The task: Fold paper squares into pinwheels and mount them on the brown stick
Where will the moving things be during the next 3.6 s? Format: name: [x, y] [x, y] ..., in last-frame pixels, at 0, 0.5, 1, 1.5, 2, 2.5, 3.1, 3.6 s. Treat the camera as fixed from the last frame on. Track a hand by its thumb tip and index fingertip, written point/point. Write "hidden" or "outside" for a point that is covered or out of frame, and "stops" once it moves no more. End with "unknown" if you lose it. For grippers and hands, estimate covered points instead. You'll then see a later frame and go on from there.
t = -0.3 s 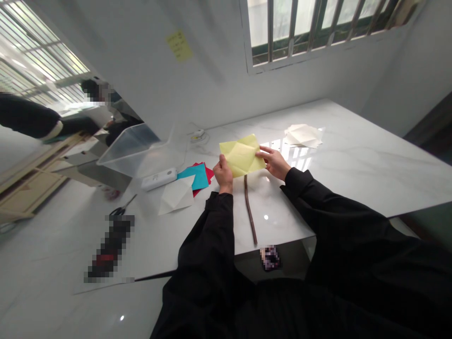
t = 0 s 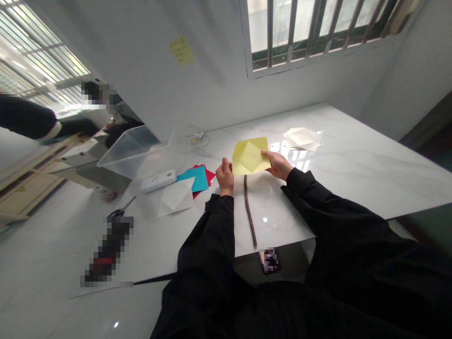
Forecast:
creased yellow paper square: [251, 156] [297, 133] [301, 136] stops
creased white paper square: [176, 197] [176, 197] [176, 197] [176, 197] [176, 197] [179, 196] [180, 192] [213, 156]
right hand: [259, 150]/[258, 153] [301, 138]/[295, 133] [286, 142]/[285, 148] [260, 159]/[269, 168] [259, 160]/[268, 168] [259, 159]/[268, 167] [259, 158]/[268, 167] [259, 154]/[263, 166]

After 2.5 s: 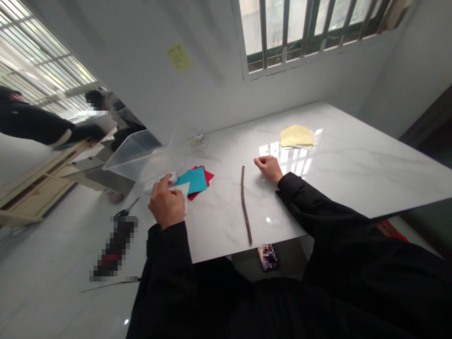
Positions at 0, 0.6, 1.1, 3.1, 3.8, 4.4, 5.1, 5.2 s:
creased white paper square: [179, 197] [181, 193] [207, 158] [249, 162] stops
left hand: [175, 190]/[172, 173] [184, 196]/[180, 186] [190, 154]/[186, 143] [239, 163]/[240, 161] stops
right hand: [255, 159]/[265, 167] [256, 158]/[264, 167] [255, 154]/[260, 166] [254, 155]/[258, 157] stops

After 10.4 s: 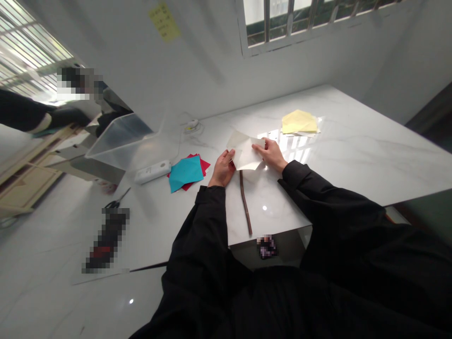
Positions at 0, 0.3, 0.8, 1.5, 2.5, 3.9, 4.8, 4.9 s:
right hand: [250, 144]/[258, 147] [249, 145]/[257, 147] [252, 143]/[259, 145] [253, 142]/[260, 146] [252, 143]/[260, 146] [254, 138]/[255, 146] [247, 149]/[252, 155] [246, 149]/[251, 155]

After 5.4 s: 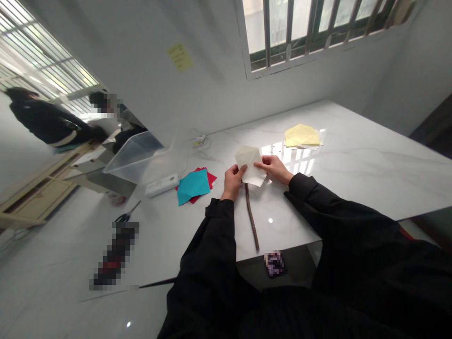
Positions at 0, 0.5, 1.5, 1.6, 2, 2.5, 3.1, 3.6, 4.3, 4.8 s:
creased white paper square: [250, 164] [250, 165] [252, 166] [252, 167] [253, 165] [260, 155] [256, 158] [253, 161] stops
left hand: [248, 165]/[247, 166] [249, 165]/[249, 166] [253, 167]/[251, 168] [253, 167]/[251, 168] [254, 168]/[248, 161] [251, 172]/[247, 158] [255, 169]/[244, 157] [256, 169]/[242, 156] [255, 169]/[252, 163] [253, 168]/[250, 164]
right hand: [253, 164]/[258, 167] [253, 164]/[258, 167] [251, 168]/[254, 170] [252, 168]/[254, 170] [253, 168]/[255, 170] [259, 157]/[259, 158] [256, 163]/[255, 163] [252, 167]/[254, 168] [252, 167]/[255, 169] [253, 163]/[256, 167]

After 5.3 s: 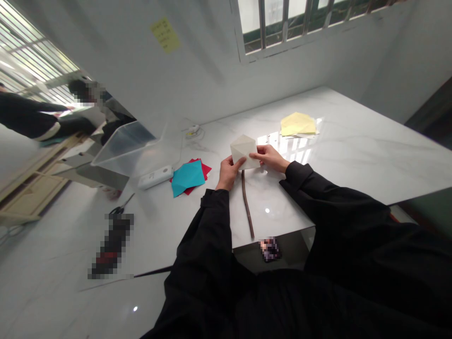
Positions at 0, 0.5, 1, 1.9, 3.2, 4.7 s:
creased white paper square: [244, 152] [244, 152] [244, 152] [237, 152] [233, 150] [238, 152]
left hand: [247, 158]/[244, 154] [246, 159]/[244, 155] [247, 159]/[244, 155] [242, 156]/[239, 155] [237, 153]/[233, 151] [242, 155]/[240, 153]

